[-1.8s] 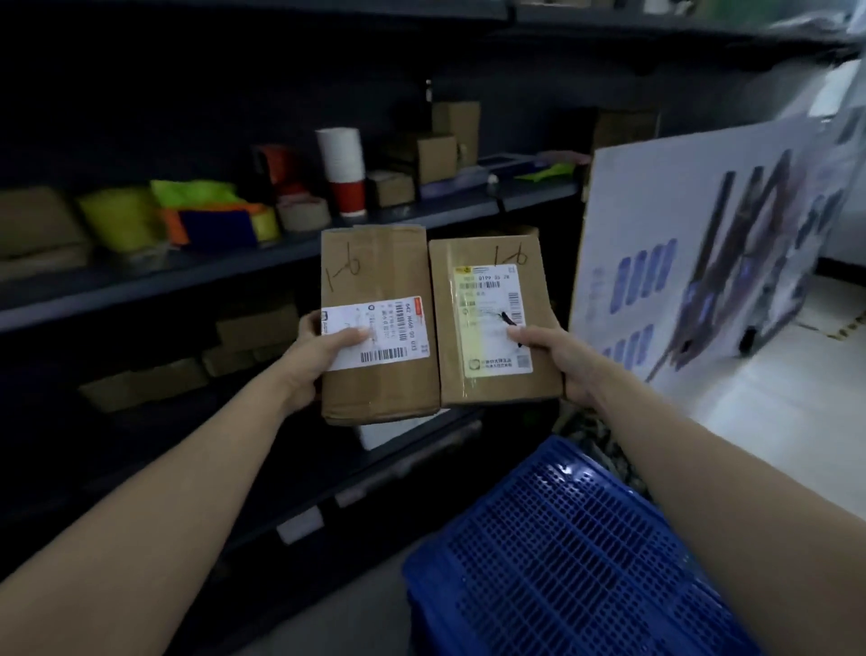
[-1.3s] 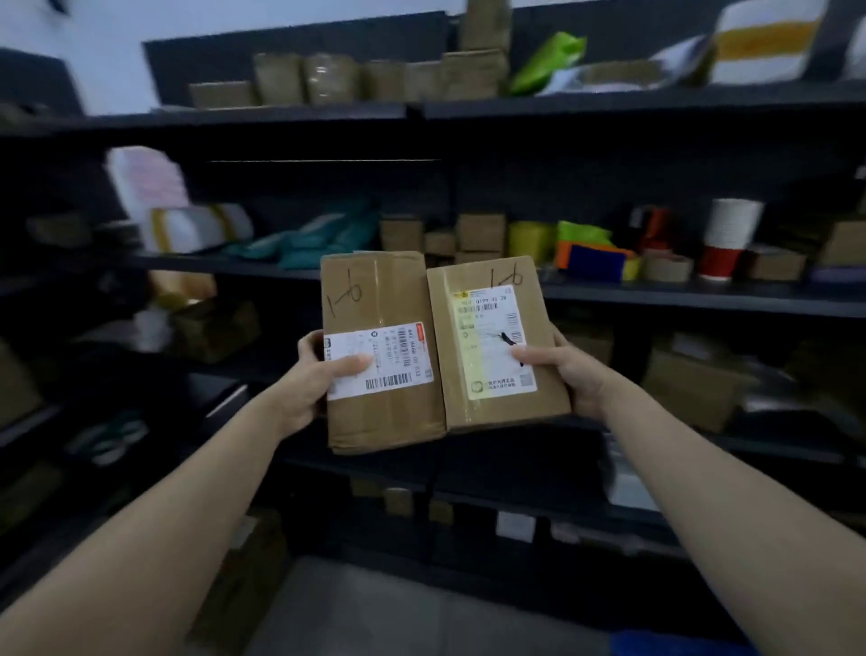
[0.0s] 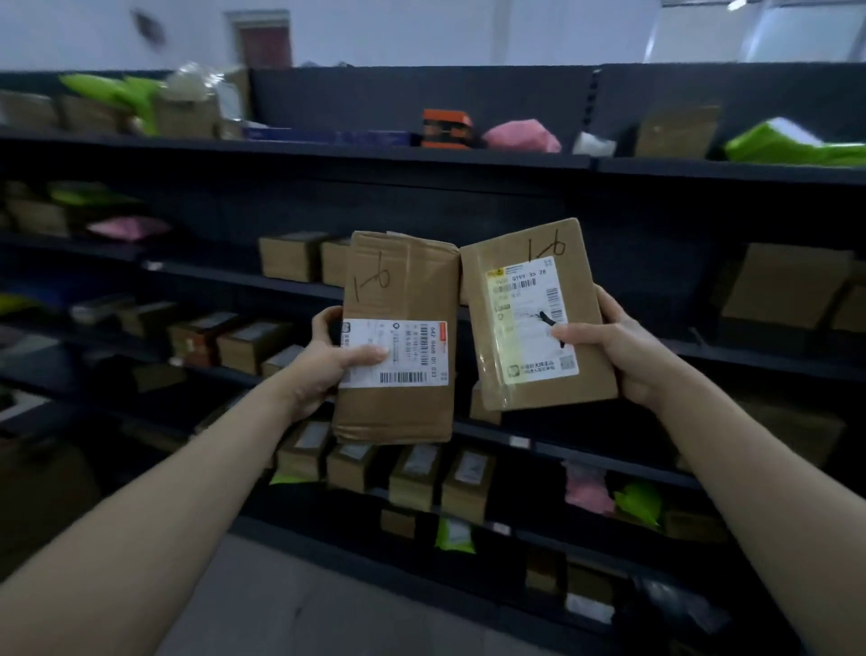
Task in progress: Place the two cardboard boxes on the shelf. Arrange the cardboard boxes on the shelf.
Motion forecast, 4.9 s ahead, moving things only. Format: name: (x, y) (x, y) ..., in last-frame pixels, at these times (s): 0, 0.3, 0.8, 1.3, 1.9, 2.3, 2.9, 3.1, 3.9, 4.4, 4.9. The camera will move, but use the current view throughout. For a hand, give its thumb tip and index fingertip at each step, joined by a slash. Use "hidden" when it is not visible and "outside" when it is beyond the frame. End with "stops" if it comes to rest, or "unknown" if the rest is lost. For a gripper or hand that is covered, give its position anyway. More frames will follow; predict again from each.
cardboard box with white and red label: (396, 338) (278, 316) (137, 291) (132, 262) (172, 229) (189, 241) (177, 240) (182, 240) (210, 235) stops
cardboard box with yellow and white label: (537, 315) (410, 291) (260, 272) (223, 249) (239, 228) (257, 249) (249, 252) (254, 253) (270, 244) (259, 238) (256, 238)
large cardboard box with white label: (294, 256) (294, 256) (294, 256) (294, 256) (294, 256) (294, 256) (294, 256) (294, 256) (294, 256) (294, 256) (272, 240)
left hand: (388, 354)/(349, 308) (260, 331)/(226, 294) (109, 293)/(77, 270) (116, 260)/(87, 245) (151, 223)/(153, 222) (177, 221)/(185, 234) (178, 226)/(190, 220) (178, 246)/(198, 231) (204, 242)/(219, 227) (214, 224)/(226, 210) (270, 250)/(289, 230)
right hand: (551, 338)/(574, 288) (405, 304)/(433, 265) (229, 274)/(270, 248) (200, 245)/(232, 229) (209, 211)/(219, 218) (228, 218)/(247, 232) (200, 228)/(234, 222) (212, 245)/(235, 223) (240, 236)/(251, 223) (244, 227)/(250, 209) (321, 259)/(333, 236)

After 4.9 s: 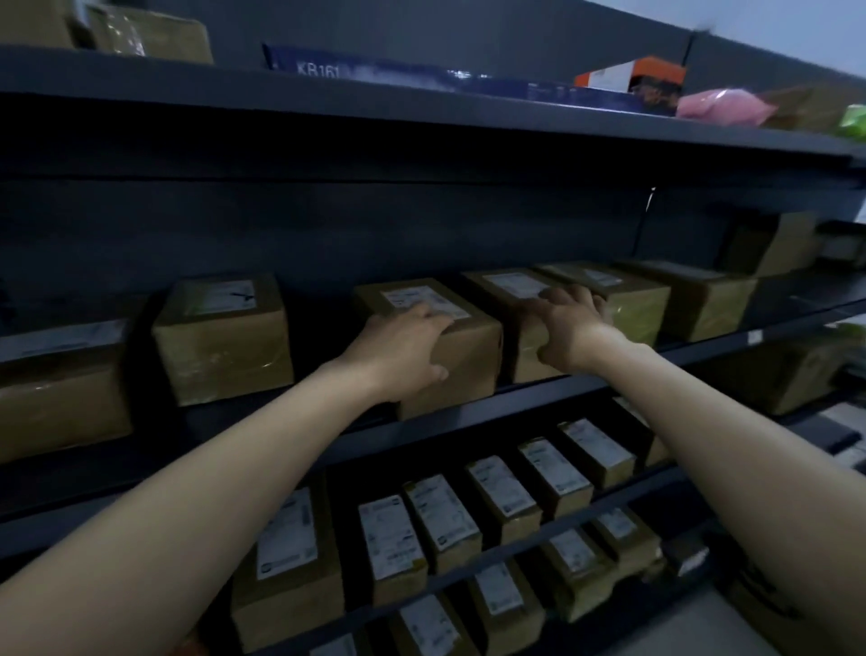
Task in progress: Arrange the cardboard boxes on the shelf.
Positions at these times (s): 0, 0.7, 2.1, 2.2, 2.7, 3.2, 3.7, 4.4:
large cardboard box with white label: (433, 341) (393, 318) stops
large cardboard box with white label: (521, 318) (489, 302) (498, 307) stops
glossy taped cardboard box: (616, 298) (616, 298) (594, 304) (593, 301) (578, 293) (605, 287) (601, 297) (601, 297)
taped cardboard box with white label: (693, 298) (693, 298) (682, 292) (672, 288) (645, 281) (669, 281) (662, 283) (662, 283)
small tall cardboard box: (643, 429) (643, 429) (643, 429) (643, 429) (643, 429) (643, 429) (647, 424) (610, 417)
small narrow cardboard box: (598, 450) (598, 450) (598, 450) (598, 450) (598, 450) (598, 450) (606, 447) (565, 438)
left hand: (453, 366)/(458, 309) (409, 329)/(416, 286) (632, 312)/(635, 269) (630, 308)/(633, 267) (616, 293)/(619, 260) (659, 297)/(662, 269) (669, 443)/(657, 429) (598, 439)/(590, 424)
right hand: (538, 347)/(517, 297) (483, 313)/(465, 275) (685, 309)/(666, 264) (678, 304)/(660, 261) (661, 292)/(649, 254) (704, 306)/(691, 282) (709, 433)/(689, 412) (641, 417)/(620, 401)

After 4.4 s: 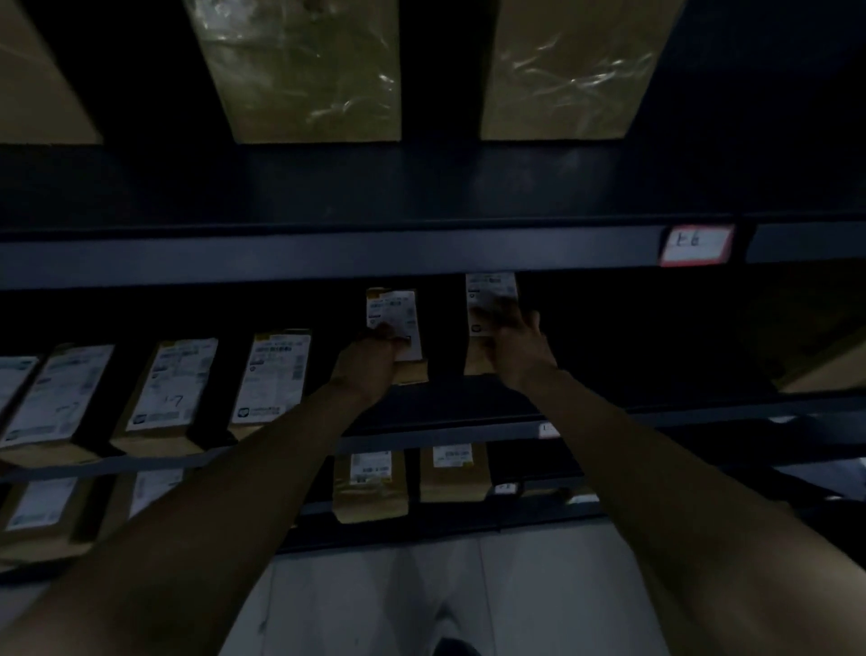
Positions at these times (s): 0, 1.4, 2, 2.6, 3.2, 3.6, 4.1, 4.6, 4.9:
small tall cardboard box: (492, 321) (500, 297) (500, 297) (500, 297) (500, 297) hidden hidden hidden hidden
small narrow cardboard box: (396, 334) (409, 306) stops
small narrow cardboard box: (271, 383) (283, 375) (305, 314) (317, 300) stops
small narrow cardboard box: (168, 395) (193, 381) (229, 319) (236, 305) stops
small narrow cardboard box: (57, 403) (57, 403) (57, 403) (60, 405) (132, 334) (141, 311) (149, 314) stops
small narrow cardboard box: outside outside outside outside (56, 338) (54, 317) (61, 322) stops
left hand: (392, 354)/(405, 327) (162, 408)/(194, 373) (217, 309)/(224, 289) outside (34, 362)/(58, 325) (24, 338)/(39, 303) outside outside outside
right hand: (491, 338)/(476, 304) (281, 413)/(260, 372) (296, 321)/(285, 288) (40, 442)/(52, 390) (106, 367)/(95, 327) (112, 359)/(100, 306) outside outside outside

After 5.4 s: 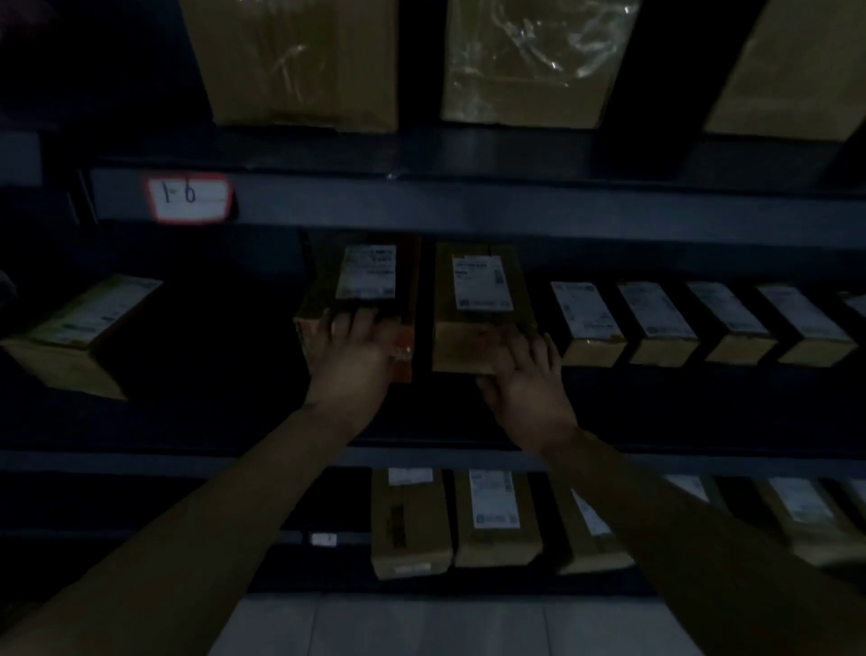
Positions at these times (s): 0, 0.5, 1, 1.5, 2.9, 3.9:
medium cardboard box with white label: (483, 307) (477, 330) stops
long cardboard box with small end sticker: (410, 522) (410, 522) (409, 481) (393, 459) (366, 445) (366, 445)
flat cardboard box with white label: (497, 517) (497, 517) (487, 491) (479, 452) stops
brown cardboard box with white label: (589, 525) (589, 525) (589, 525) (589, 525) (604, 476) (661, 496)
brown cardboard box with white label: (693, 500) (693, 500) (693, 500) (693, 500) (680, 464) (722, 481)
cardboard box with marked white label: (809, 518) (809, 518) (809, 518) (809, 518) (809, 518) (793, 510)
left hand: (386, 353)/(392, 311) (446, 536)/(458, 500) (423, 517)/(439, 480) (398, 495)/(413, 455) (590, 473)/(603, 451) (820, 541)/(823, 505)
right hand: (487, 374)/(487, 331) (496, 579)/(487, 533) (476, 519)/(466, 479) (464, 466)/(459, 434) (672, 471)/(657, 437) outside/(849, 477)

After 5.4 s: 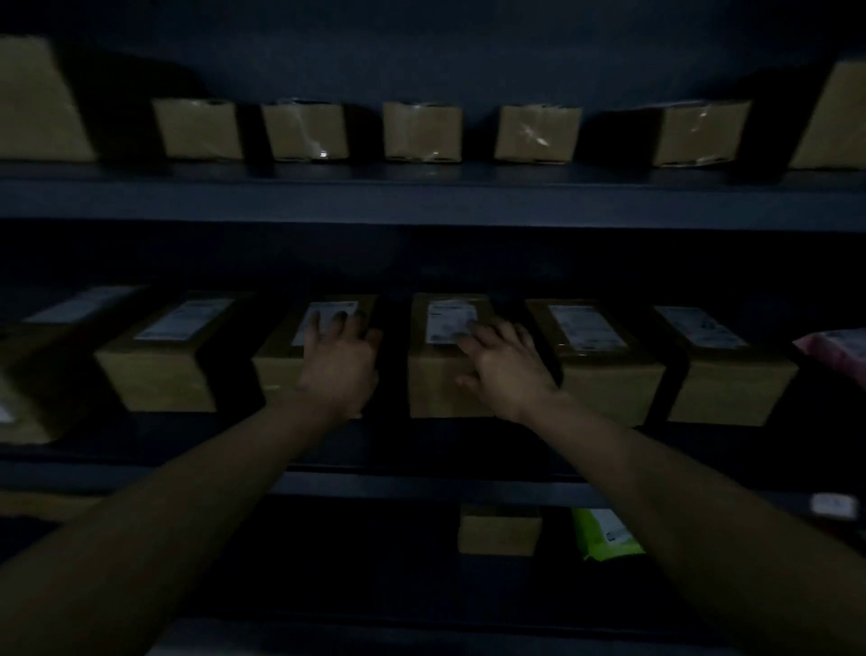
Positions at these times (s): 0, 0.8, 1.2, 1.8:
brown cardboard box with white label: (318, 352) (307, 354) (275, 359) (242, 353)
left hand: (374, 362)/(378, 323) (295, 389)/(324, 337) (262, 375)/(289, 344) (48, 378)/(62, 336)
right hand: (458, 372)/(452, 328) (414, 388)/(409, 332) (318, 379)/(332, 346) (163, 387)/(188, 348)

